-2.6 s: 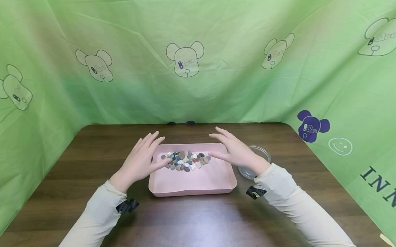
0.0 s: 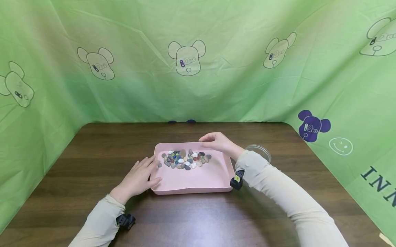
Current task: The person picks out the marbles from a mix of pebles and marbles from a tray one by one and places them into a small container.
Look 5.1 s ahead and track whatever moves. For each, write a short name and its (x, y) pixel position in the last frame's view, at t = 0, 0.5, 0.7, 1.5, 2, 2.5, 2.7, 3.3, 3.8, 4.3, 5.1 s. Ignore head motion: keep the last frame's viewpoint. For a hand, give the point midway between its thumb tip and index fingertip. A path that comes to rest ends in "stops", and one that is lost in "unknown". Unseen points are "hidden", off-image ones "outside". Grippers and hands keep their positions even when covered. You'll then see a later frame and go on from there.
right hand: (211, 143) (208, 146) (206, 147) (203, 152) (204, 156) (204, 158) (205, 158) (205, 158) (204, 158) (204, 156) (205, 149)

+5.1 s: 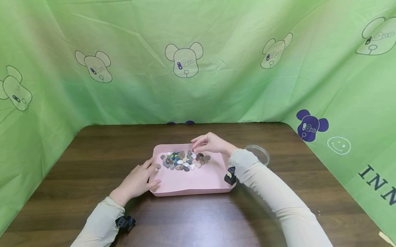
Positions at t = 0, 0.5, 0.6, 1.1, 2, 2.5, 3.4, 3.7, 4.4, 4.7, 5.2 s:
dark red marble: (193, 150) (195, 147) (196, 146) (200, 143) (214, 141) (226, 140) (248, 142) (253, 144) (255, 149) (256, 149) hidden
right hand: (204, 150) (206, 146) (206, 145) (210, 143) (224, 141) (236, 139) (258, 141) (263, 144) (265, 148) stops

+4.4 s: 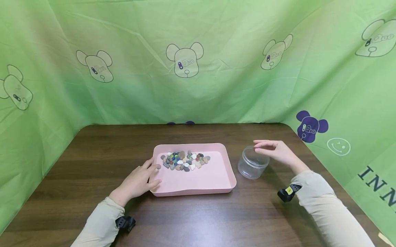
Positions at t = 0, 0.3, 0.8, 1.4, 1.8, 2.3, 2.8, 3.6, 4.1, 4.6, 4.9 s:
right hand: (265, 149) (265, 149) (266, 149) (261, 137) (244, 132) (226, 132) (214, 138) (208, 148) (207, 156) (208, 159) (208, 159)

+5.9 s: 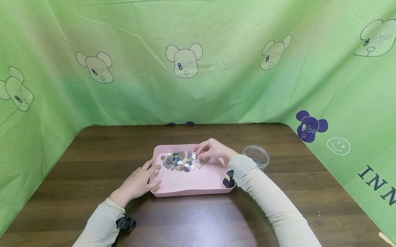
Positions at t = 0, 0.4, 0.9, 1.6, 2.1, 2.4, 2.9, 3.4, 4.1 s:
amber red marble: (198, 156) (197, 154) (198, 150) (207, 146) (216, 145) (221, 145) (230, 146) (240, 147) (251, 148)
right hand: (208, 157) (208, 154) (209, 150) (218, 146) (227, 145) (232, 145) (240, 146) (250, 147) (261, 147)

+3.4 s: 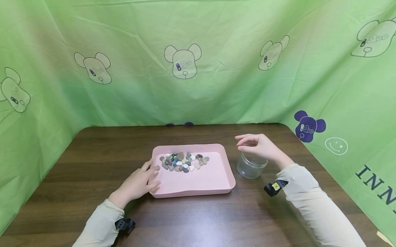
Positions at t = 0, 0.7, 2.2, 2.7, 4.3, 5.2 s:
amber red marble: (238, 148) (249, 148) (254, 149) hidden hidden hidden
right hand: (248, 147) (260, 147) (264, 148) (264, 146) (223, 140) (210, 145)

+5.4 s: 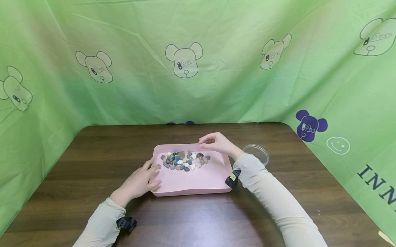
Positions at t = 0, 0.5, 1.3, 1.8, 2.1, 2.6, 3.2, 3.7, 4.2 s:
greenish glass marble: (202, 158) (202, 158) (202, 158) (202, 157) (201, 157) (200, 157) (198, 154) (199, 150) (202, 146)
right hand: (211, 145) (210, 149) (211, 157) (211, 158) (211, 158) (210, 158) (209, 153) (209, 149) (211, 146)

